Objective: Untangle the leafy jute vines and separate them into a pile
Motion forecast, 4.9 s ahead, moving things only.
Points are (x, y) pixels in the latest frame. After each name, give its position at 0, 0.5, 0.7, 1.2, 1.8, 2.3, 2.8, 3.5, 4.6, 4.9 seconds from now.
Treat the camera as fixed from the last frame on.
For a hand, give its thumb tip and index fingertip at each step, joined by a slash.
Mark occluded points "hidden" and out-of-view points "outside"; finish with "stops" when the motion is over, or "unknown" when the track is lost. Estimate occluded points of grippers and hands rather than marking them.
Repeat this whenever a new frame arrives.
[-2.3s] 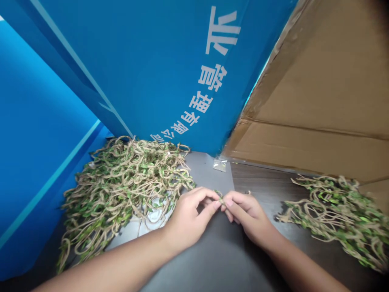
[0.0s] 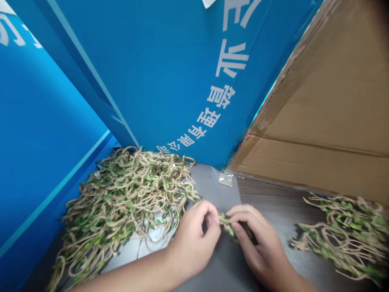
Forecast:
leafy jute vine: (226, 223) (225, 232) (226, 227) (221, 224) (220, 214) (232, 211) (235, 224) (240, 195) (226, 201) (231, 209)
left hand: (216, 218)/(217, 225) (218, 219)/(216, 226) (218, 216)/(215, 226) (220, 212)/(216, 224) (222, 218)/(230, 213) (213, 214)/(222, 216) (205, 217)/(212, 244) (226, 215)/(240, 205) (229, 211)/(228, 214) (229, 213)/(227, 214)
right hand: (235, 224)/(230, 226) (228, 237)/(233, 244) (234, 227)/(235, 238) (230, 233)/(223, 238) (228, 224)/(223, 220) (252, 205)/(247, 205) (267, 214)/(258, 214) (243, 207)/(235, 194) (232, 215)/(229, 214) (233, 210)/(231, 213)

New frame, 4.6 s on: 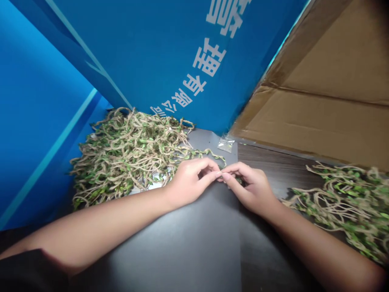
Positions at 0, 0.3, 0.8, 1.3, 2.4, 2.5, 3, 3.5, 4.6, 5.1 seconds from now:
leafy jute vine: (220, 165) (223, 172) (224, 173) (223, 181) (224, 180) (225, 179) (223, 176) (224, 176) (221, 178) (225, 167)
left hand: (221, 174)/(220, 176) (221, 175)/(219, 176) (220, 174)/(219, 178) (217, 178)/(218, 182) (217, 177)/(218, 181) (218, 177)/(218, 181) (217, 176)/(217, 179) (217, 175)/(217, 178) (217, 173)/(215, 177) (227, 174)/(222, 168)
right hand: (224, 177)/(221, 176) (226, 173)/(224, 175) (227, 172)/(225, 172) (226, 180)/(227, 185) (229, 180)/(232, 184) (231, 179)/(233, 183) (226, 177)/(227, 179) (230, 177)/(228, 176) (218, 193)/(218, 186) (228, 182)/(220, 180)

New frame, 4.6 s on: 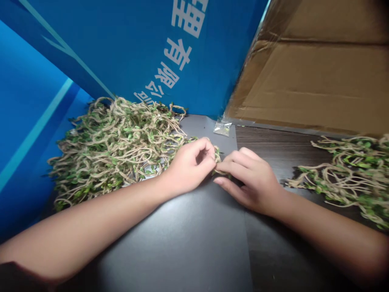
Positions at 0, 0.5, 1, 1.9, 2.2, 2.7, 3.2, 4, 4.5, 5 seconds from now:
leafy jute vine: (218, 162) (222, 150) (224, 158) (231, 139) (222, 135) (220, 152) (221, 160) (222, 186) (224, 175) (227, 170)
left hand: (214, 157)/(212, 162) (225, 157)/(219, 152) (217, 164)/(216, 156) (191, 156)/(203, 163) (199, 157)/(206, 169) (222, 161)/(219, 160) (218, 162)/(216, 166) (219, 168)/(217, 173) (216, 166)/(215, 170) (213, 162)/(213, 167)
right hand: (216, 180)/(216, 172) (226, 167)/(218, 165) (232, 163)/(231, 153) (261, 140)/(258, 134) (238, 149)/(235, 138) (226, 159)/(224, 157) (224, 167)/(225, 168) (230, 174)/(230, 173) (235, 172)/(237, 177) (233, 169)/(232, 170)

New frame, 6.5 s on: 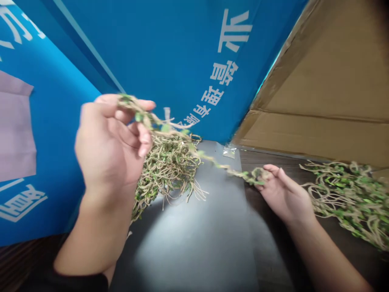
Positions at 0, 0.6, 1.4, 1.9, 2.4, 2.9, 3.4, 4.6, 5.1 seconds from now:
leafy jute vine: hidden hidden (294, 193) (287, 191) (277, 189) (259, 181) (258, 183) (225, 178) (227, 174)
left hand: (119, 103)/(119, 113) (146, 120)/(131, 119) (205, 184)/(205, 175) (213, 193)/(190, 199) (219, 261)/(218, 222) (246, 191)/(240, 197) (256, 184)/(250, 193) (222, 185)/(226, 174) (228, 179)/(223, 174)
right hand: (278, 168)/(266, 167) (268, 179)/(266, 173) (317, 208)/(305, 195) unknown

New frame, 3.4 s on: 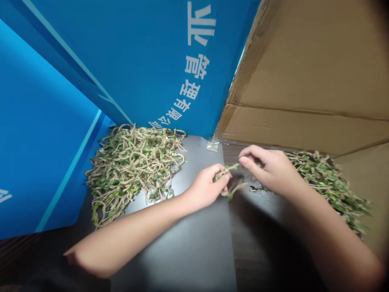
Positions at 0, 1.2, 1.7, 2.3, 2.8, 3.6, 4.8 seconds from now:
leafy jute vine: (235, 174) (207, 171) (209, 167) (207, 164) (211, 169) stops
left hand: (231, 174)/(227, 183) (204, 177)/(207, 167) (209, 171)/(204, 167) (204, 161)/(204, 161) (207, 167)/(202, 166) (205, 170)/(204, 172) (204, 168)/(202, 171)
right hand: (238, 160)/(239, 162) (209, 175)/(209, 175) (211, 171)/(206, 167) (213, 169)/(206, 161) (212, 173)/(209, 166) (211, 173)/(208, 171) (210, 167)/(211, 171)

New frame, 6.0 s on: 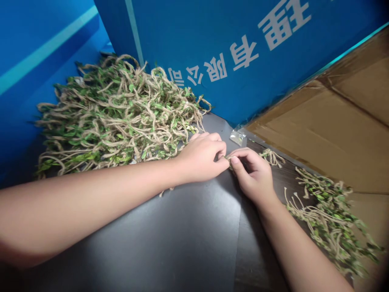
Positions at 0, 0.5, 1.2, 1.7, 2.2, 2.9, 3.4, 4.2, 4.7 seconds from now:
leafy jute vine: (230, 160) (230, 158) (233, 162) (228, 157) (235, 168) (233, 161) (233, 159) (243, 153) (238, 152)
left hand: (223, 158)/(218, 161) (224, 157)/(219, 161) (225, 158)/(220, 161) (223, 157)/(219, 160) (223, 157)/(219, 160) (223, 155)/(221, 158) (226, 154)/(225, 156) (230, 155)/(217, 163) (224, 133)/(220, 142)
right hand: (231, 159)/(229, 161) (226, 163)/(227, 159) (240, 160)/(237, 164) (228, 164)/(228, 168) (263, 174)/(244, 188) (225, 164)/(225, 160) (231, 162)/(229, 161) (245, 156)/(245, 154) (240, 159)/(236, 162)

